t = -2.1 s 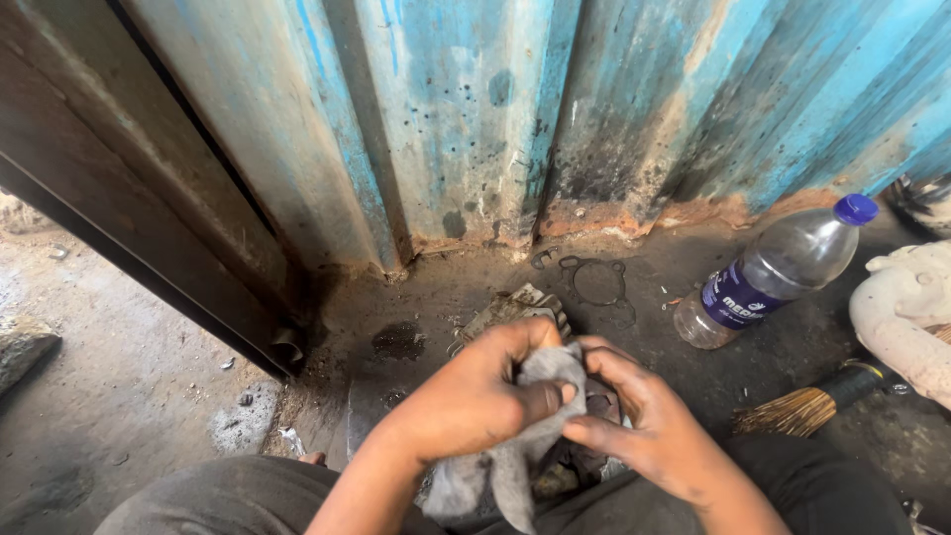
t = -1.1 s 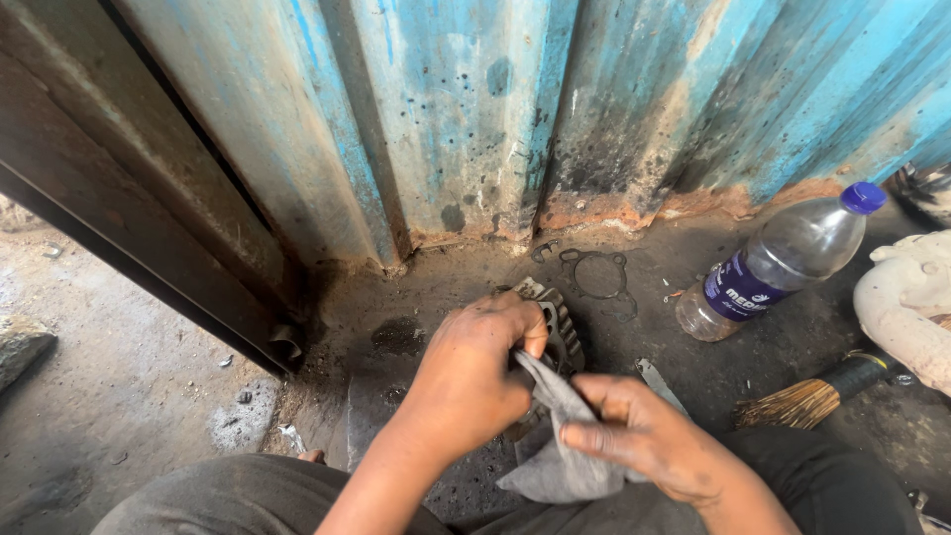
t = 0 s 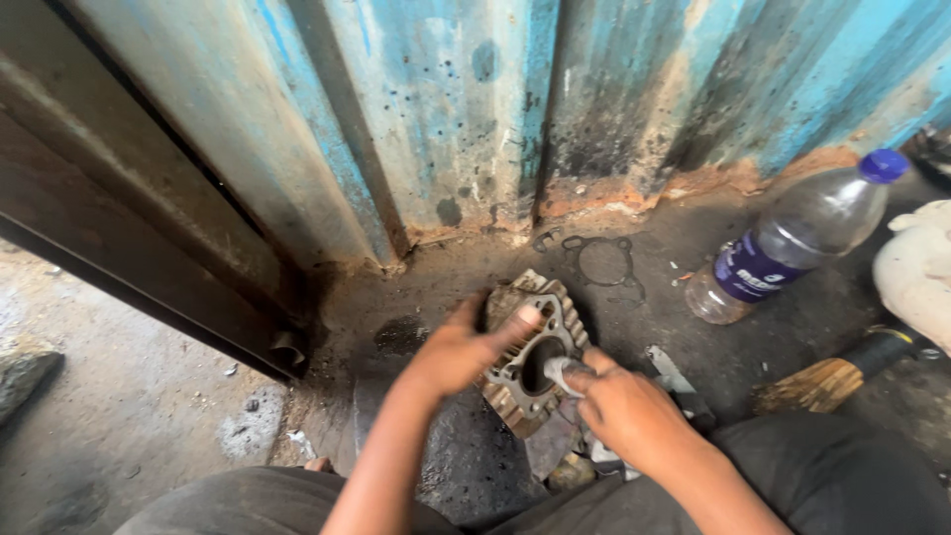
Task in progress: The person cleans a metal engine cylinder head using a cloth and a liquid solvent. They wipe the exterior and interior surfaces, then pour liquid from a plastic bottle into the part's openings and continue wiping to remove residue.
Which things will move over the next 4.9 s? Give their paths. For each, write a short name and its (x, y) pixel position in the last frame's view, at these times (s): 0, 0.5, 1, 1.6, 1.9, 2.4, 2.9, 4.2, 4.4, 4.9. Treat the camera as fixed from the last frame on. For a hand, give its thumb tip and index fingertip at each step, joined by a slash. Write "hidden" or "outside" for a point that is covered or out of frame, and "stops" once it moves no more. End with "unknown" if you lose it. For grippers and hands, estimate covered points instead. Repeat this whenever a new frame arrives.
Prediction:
grey cloth: (568, 374) (563, 370) (547, 395) (619, 413) (589, 390) (567, 377) (578, 343) (581, 378) (585, 397) (591, 390)
finned metal engine cylinder: (535, 354) (528, 347) (514, 348) (506, 317) (492, 314) (498, 308) (483, 317) (478, 354) (473, 359) (492, 352)
left hand: (531, 320)/(479, 290) (529, 323)/(488, 289) (527, 326)/(485, 292) (473, 276)/(451, 303) (437, 286)/(439, 311) (443, 278)/(435, 309) (438, 287)/(452, 306) (480, 328)/(496, 298) (481, 339)/(498, 305) (496, 315)/(485, 298)
right hand: (591, 407)/(568, 377) (573, 404)/(568, 381) (562, 429)/(552, 402) (627, 392)/(615, 369) (594, 387)/(593, 362) (577, 401)/(576, 379) (599, 362)/(587, 338) (575, 377)/(565, 356) (584, 389)/(573, 374) (577, 359)/(567, 352)

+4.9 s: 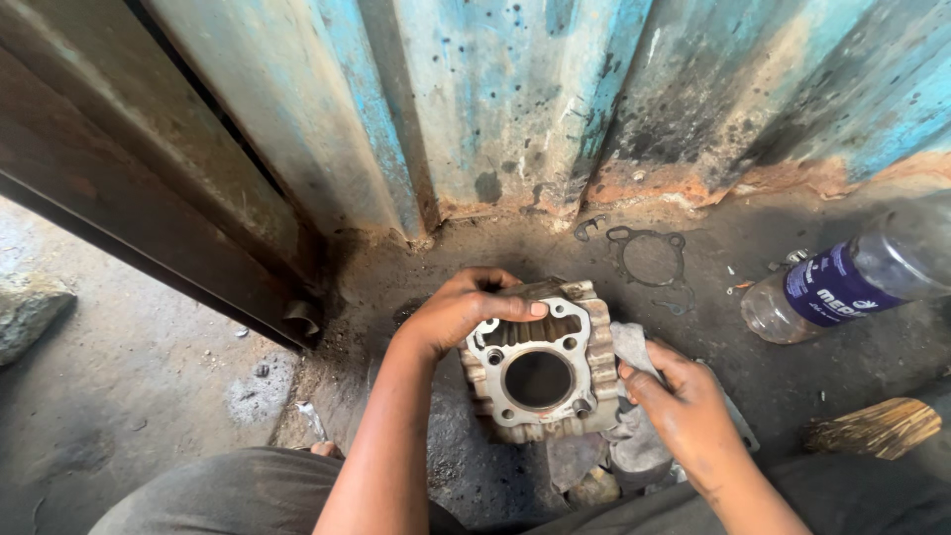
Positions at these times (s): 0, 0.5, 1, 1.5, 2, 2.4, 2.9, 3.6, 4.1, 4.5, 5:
grey cloth: (633, 409) (640, 362) (661, 403) (647, 334) (596, 320) (560, 310) (548, 305) (549, 300) hidden hidden hidden
finned metal engine cylinder: (539, 367) (551, 370) (536, 395) (544, 399) (546, 407) (542, 401) (544, 401) (549, 386) (561, 431) (559, 454) (561, 458)
left hand: (536, 315)/(520, 291) (548, 315)/(535, 288) (546, 328)/(536, 318) (556, 333)/(542, 323) (564, 344)/(547, 324) (560, 331)/(542, 304) (562, 335)/(540, 269) (562, 317)/(520, 327) (571, 389)/(520, 351) (547, 389)/(517, 379) (562, 385)/(548, 392)
right hand: (621, 372)/(609, 362) (597, 359)/(617, 336) (693, 353)/(683, 346) (683, 293)/(648, 305) (578, 286)/(552, 314) (557, 296)/(540, 300) (580, 270)/(552, 321) (580, 268)/(563, 310) (567, 306)/(555, 332) (549, 325)/(542, 357) (564, 320)/(558, 369)

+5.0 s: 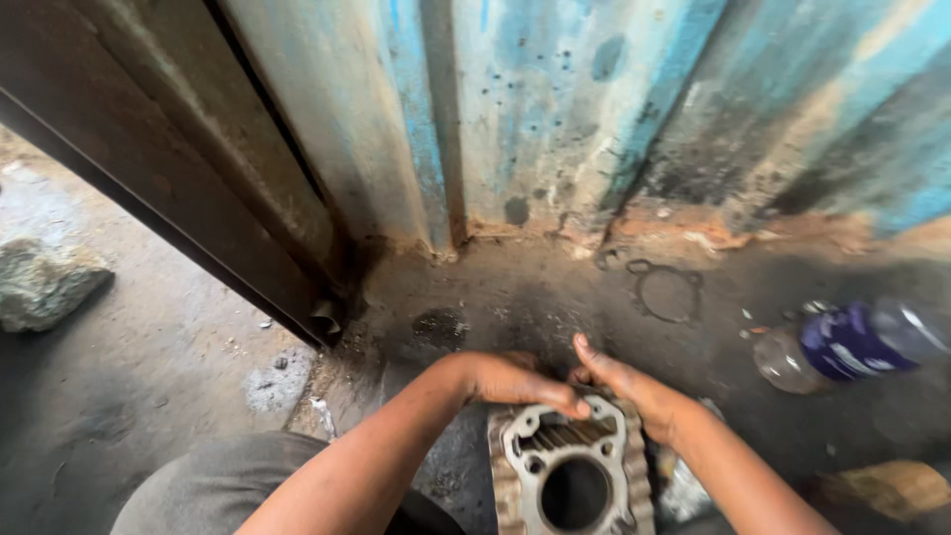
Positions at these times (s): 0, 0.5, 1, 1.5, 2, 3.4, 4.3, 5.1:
left hand: (583, 409)/(563, 409) (585, 414)/(554, 381) (589, 390)/(586, 398) (592, 399)/(555, 356) (596, 406)/(560, 350) (593, 416)/(572, 418) (593, 408)/(552, 363) (601, 399)/(576, 377)
right hand: (586, 341)/(573, 386) (561, 342)/(554, 361) (581, 350)/(574, 374) (597, 338)/(575, 370) (573, 336)/(565, 369) (577, 325)/(556, 362) (566, 345)/(558, 364) (557, 344)/(545, 385)

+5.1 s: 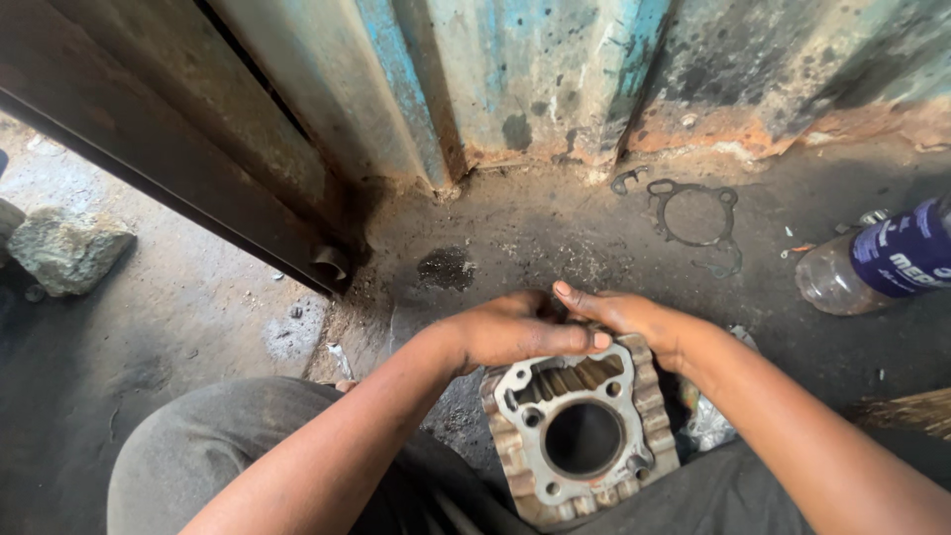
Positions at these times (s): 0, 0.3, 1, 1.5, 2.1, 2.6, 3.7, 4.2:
left hand: (603, 342)/(587, 323) (607, 345)/(570, 314) (609, 342)/(569, 309) (614, 350)/(579, 316) (620, 345)/(601, 343) (617, 332)/(589, 324) (625, 339)/(602, 322) (634, 337)/(618, 321)
right hand: (564, 288)/(558, 334) (577, 279)/(574, 318) (611, 279)/(613, 299) (584, 275)/(568, 312) (569, 299)/(578, 314) (598, 273)/(581, 298) (618, 277)/(610, 307) (608, 279)/(591, 306)

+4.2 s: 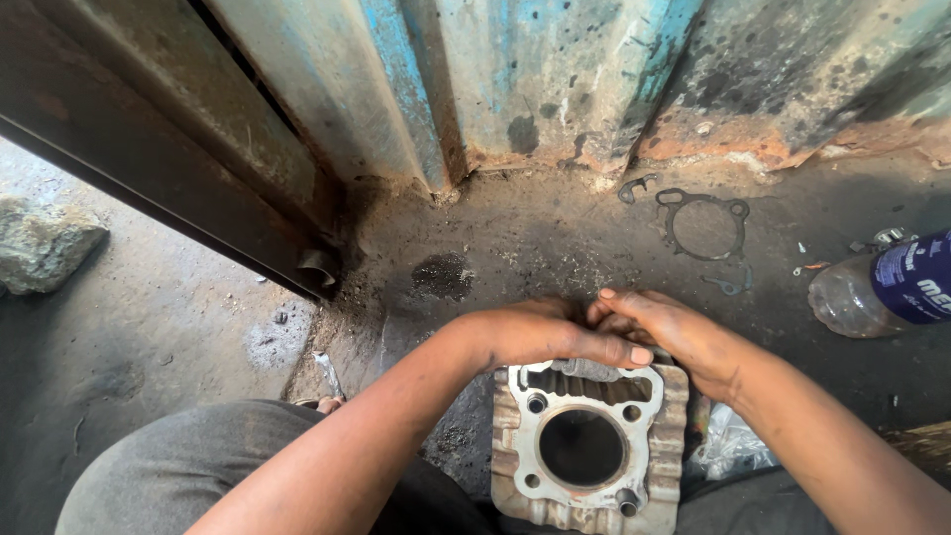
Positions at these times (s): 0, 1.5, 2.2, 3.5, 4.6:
finned metal engine cylinder: (585, 438) (594, 448) (602, 447) (612, 453) (609, 436)
left hand: (647, 362)/(622, 339) (636, 281)/(609, 328) (643, 277)/(612, 342) (606, 291)/(566, 348) (631, 298)/(608, 351)
right hand: (612, 295)/(593, 322) (596, 407)/(606, 383) (572, 378)/(584, 393) (556, 399)/(590, 419) outside

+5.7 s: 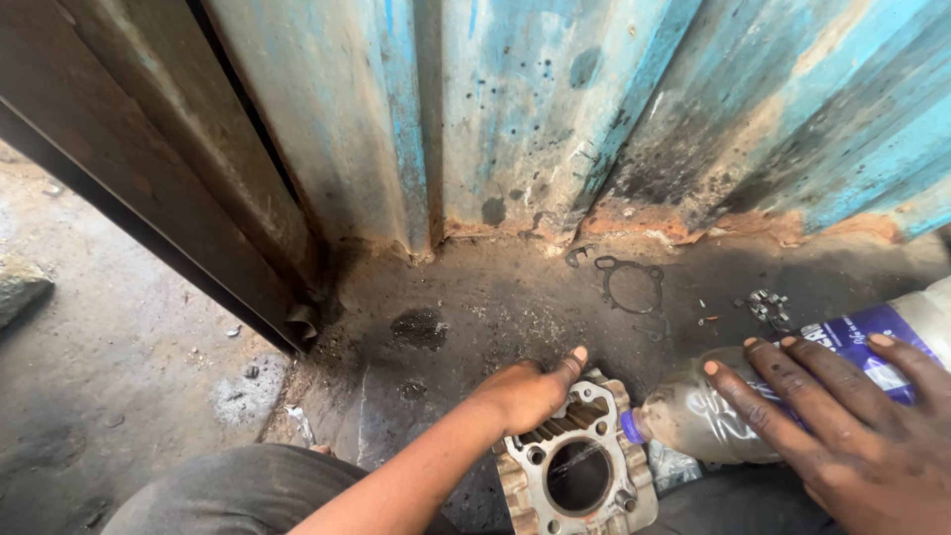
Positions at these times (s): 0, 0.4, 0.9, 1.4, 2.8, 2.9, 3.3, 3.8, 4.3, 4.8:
plastic bottle with purple label and cap: (802, 386) (815, 378) (824, 370) (827, 365) (806, 357) (808, 352) (829, 353) (840, 347) stops
left hand: (586, 350)/(554, 419) (589, 354)/(548, 407) (591, 358)/(538, 391) (590, 360)/(538, 396) (570, 349)/(552, 375) (569, 348)/(550, 377) (571, 353)/(547, 375) (573, 356)/(550, 386) stops
right hand: (780, 422)/(716, 360) (797, 407)/(738, 350) (818, 409)/(743, 338) (812, 414)/(747, 337) (830, 415)/(736, 323) (835, 417)/(739, 321) (816, 396)/(756, 324) (836, 386)/(775, 316) (844, 381)/(783, 319) (845, 373)/(790, 310)

